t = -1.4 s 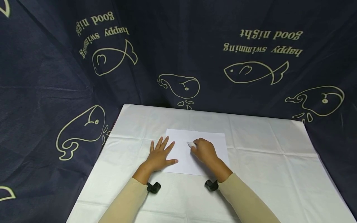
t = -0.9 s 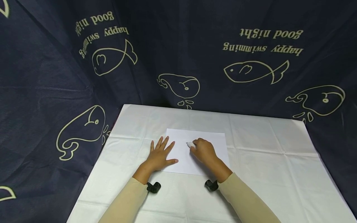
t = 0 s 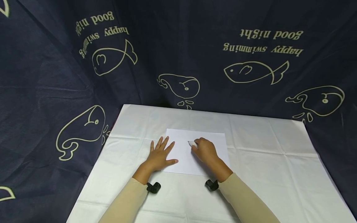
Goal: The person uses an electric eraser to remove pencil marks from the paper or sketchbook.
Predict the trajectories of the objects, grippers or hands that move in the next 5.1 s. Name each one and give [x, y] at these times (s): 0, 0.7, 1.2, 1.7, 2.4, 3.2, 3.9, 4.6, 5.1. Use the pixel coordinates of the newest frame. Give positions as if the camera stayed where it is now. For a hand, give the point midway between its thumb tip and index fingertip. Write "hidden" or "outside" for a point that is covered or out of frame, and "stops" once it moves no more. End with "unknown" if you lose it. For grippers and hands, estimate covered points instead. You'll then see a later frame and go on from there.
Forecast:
right hand: [197, 145] [196, 147] [196, 148] [196, 149] [201, 148] [202, 147] [203, 146] stops

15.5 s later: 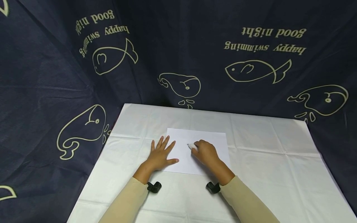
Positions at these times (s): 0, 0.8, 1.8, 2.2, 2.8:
white electric eraser: [193, 146] [196, 147] [216, 150] [220, 152] hidden
white sheet of paper: [196, 151] [196, 151] [188, 152] [185, 152] [185, 152]
right hand: [196, 148] [198, 148] [219, 144] [224, 147] unknown

